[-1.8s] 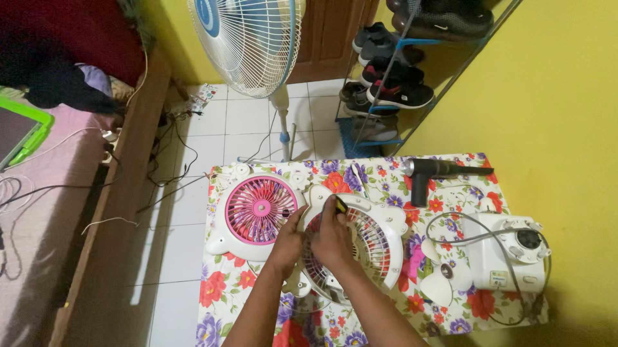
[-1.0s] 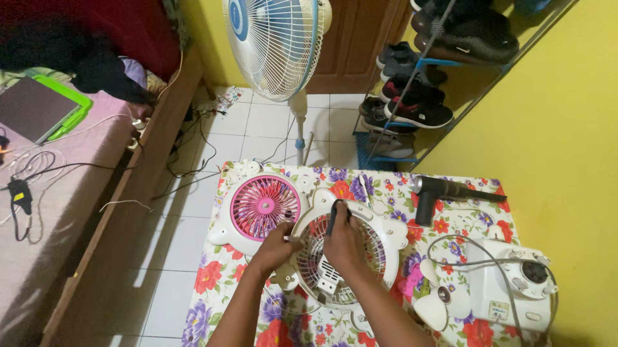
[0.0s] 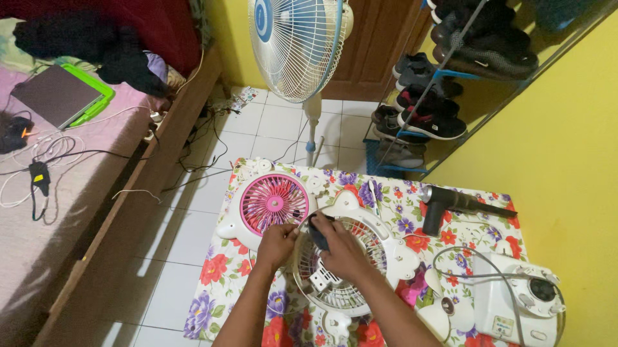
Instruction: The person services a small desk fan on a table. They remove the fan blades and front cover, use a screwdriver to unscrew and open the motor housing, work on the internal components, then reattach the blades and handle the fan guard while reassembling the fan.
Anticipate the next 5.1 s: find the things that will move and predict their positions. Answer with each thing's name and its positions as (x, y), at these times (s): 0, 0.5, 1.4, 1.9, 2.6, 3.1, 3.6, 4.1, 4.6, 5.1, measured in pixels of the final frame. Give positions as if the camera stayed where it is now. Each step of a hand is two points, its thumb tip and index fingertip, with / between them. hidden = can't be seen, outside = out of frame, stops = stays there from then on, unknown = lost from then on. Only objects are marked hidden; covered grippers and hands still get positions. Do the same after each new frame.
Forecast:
dark gray and yellow cloth: (319, 230) (321, 227) (306, 239) (307, 241) (321, 234) (329, 232) (304, 260) (302, 257) (309, 247) (308, 241)
left hand: (298, 228)/(299, 226) (282, 234)/(289, 227) (285, 224)/(295, 219) (283, 223)/(295, 218) (277, 230)/(297, 226) (284, 232)/(296, 228) (280, 227)/(296, 220) (281, 224)/(301, 225) (282, 228)/(300, 230) (299, 232)/(300, 224)
right hand: (325, 253)/(314, 213) (317, 255)/(322, 214) (312, 260)/(305, 218) (313, 263)/(302, 231) (322, 238)/(319, 215) (333, 229)/(334, 216) (294, 269)/(294, 258) (296, 246)/(300, 240) (307, 222)/(316, 219) (301, 231)/(312, 219)

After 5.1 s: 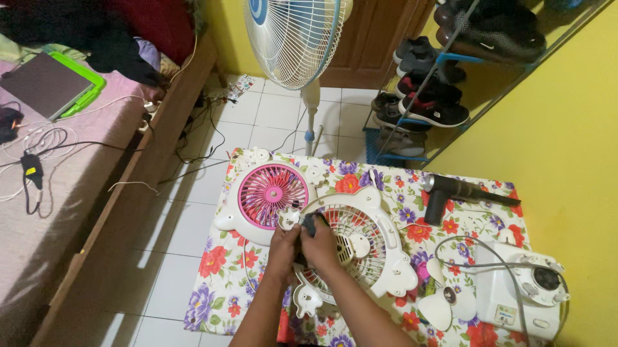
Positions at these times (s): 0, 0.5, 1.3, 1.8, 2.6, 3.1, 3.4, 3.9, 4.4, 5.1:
dark gray and yellow cloth: (308, 231) (307, 236) (304, 244) (308, 244) (321, 234) (335, 228) (316, 229) (325, 238) (329, 250) (336, 234)
left hand: (298, 223)/(299, 215) (288, 219)/(294, 218) (280, 217)/(301, 223) (282, 218)/(305, 223) (301, 238)/(305, 233) (301, 238)/(306, 234) (299, 238)/(302, 234) (299, 240)/(301, 235) (301, 239)/(297, 234) (330, 264)/(318, 226)
right hand: (301, 222)/(312, 209) (301, 226)/(306, 223) (302, 243)/(299, 242) (303, 237)/(299, 225) (340, 269)/(321, 254) (321, 246)/(330, 228) (325, 262)/(313, 238) (336, 278)/(323, 255) (347, 261)/(331, 257) (346, 250)/(329, 230)

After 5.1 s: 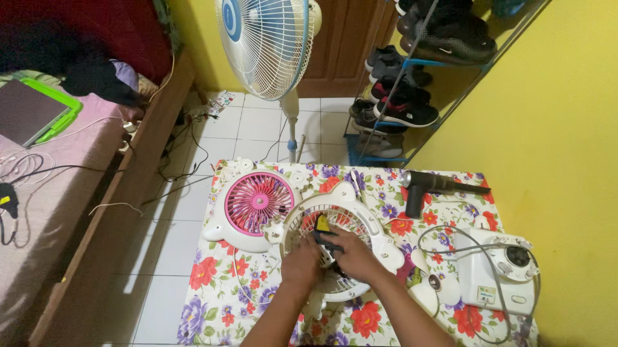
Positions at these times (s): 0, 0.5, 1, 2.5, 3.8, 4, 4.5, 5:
dark gray and yellow cloth: (324, 235) (335, 235) (339, 239) (344, 247) (340, 232) (349, 245) (349, 247) (345, 239)
left hand: (321, 266)/(307, 230) (320, 267)/(310, 242) (314, 264)/(309, 245) (324, 273)/(306, 243) (325, 274)/(309, 243) (326, 274)/(309, 241) (315, 266)/(306, 243) (318, 270)/(308, 248)
right hand: (335, 250)/(317, 232) (343, 262)/(332, 237) (345, 269)/(334, 244) (347, 271)/(338, 250) (351, 259)/(342, 235) (350, 267)/(349, 249) (347, 268)/(350, 262) (345, 266)/(339, 244)

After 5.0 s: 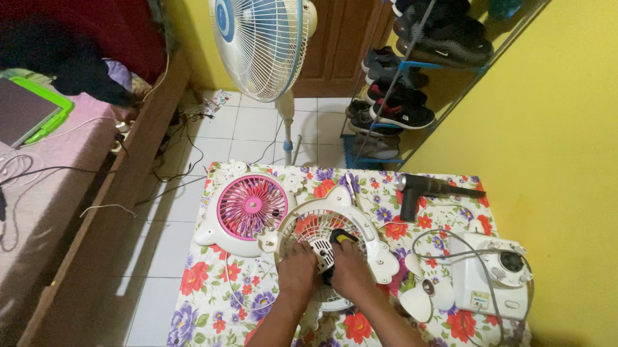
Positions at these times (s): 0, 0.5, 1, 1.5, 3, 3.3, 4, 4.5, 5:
white round fan guard housing: (326, 254) (325, 253) (323, 252) (321, 235) stops
left hand: (313, 273)/(302, 251) (307, 264)/(302, 249) (319, 275)/(303, 253) (321, 262)/(302, 240) (312, 261)/(312, 222) (316, 261)/(312, 224) (312, 251)/(311, 222) (314, 261)/(309, 225) (315, 262)/(310, 224)
right hand: (339, 269)/(334, 247) (339, 263)/(334, 246) (330, 258)/(329, 235) (333, 248)/(341, 223) (327, 236)/(332, 227) (332, 251)/(332, 246) (332, 227)/(330, 220) (331, 231)/(331, 225) (328, 232)/(330, 226)

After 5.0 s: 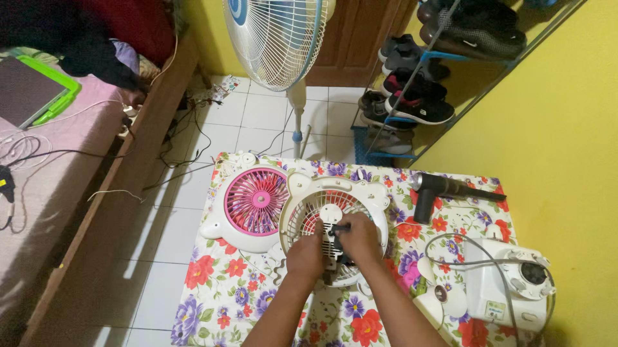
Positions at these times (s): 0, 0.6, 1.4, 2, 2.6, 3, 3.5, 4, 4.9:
left hand: (321, 259)/(317, 219) (322, 259)/(317, 220) (322, 258)/(316, 223) (321, 259)/(316, 221) (322, 261)/(316, 223) (323, 260)/(316, 221) (322, 257)/(317, 221) (323, 260)/(316, 221) (292, 238)/(283, 238)
right hand: (336, 229)/(339, 223) (337, 221)/(342, 216) (342, 240)/(346, 237) (342, 226)/(340, 211) (339, 227)/(338, 217) (338, 234)/(336, 227) (340, 228)/(341, 221) (345, 244)/(339, 234) (348, 266)/(341, 243)

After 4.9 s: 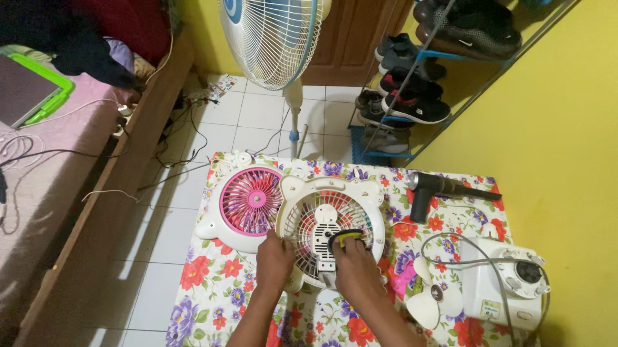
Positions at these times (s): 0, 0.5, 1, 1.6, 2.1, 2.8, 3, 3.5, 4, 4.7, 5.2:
dark gray and yellow cloth: (343, 240) (332, 249) (327, 243) (328, 240) (327, 235) (336, 247) (335, 245) (335, 244) (332, 245) (339, 229) (340, 230)
left hand: (288, 238)/(279, 238) (289, 239)/(280, 239) (291, 240)/(281, 237) (291, 239)/(282, 239) (293, 241)/(283, 238) (293, 240)/(284, 239) (292, 240)/(284, 238) (293, 238)/(284, 234) (296, 240)/(283, 234) (295, 237)/(285, 223) (299, 237)/(285, 219)
right hand: (345, 266)/(338, 243) (343, 271)/(326, 257) (313, 264)/(315, 244) (310, 258)/(318, 240) (308, 253)/(320, 237) (329, 270)/(328, 252) (320, 264)/(332, 238) (321, 262)/(340, 240) (344, 268)/(327, 258) (349, 236)/(329, 224) (350, 250)/(340, 226)

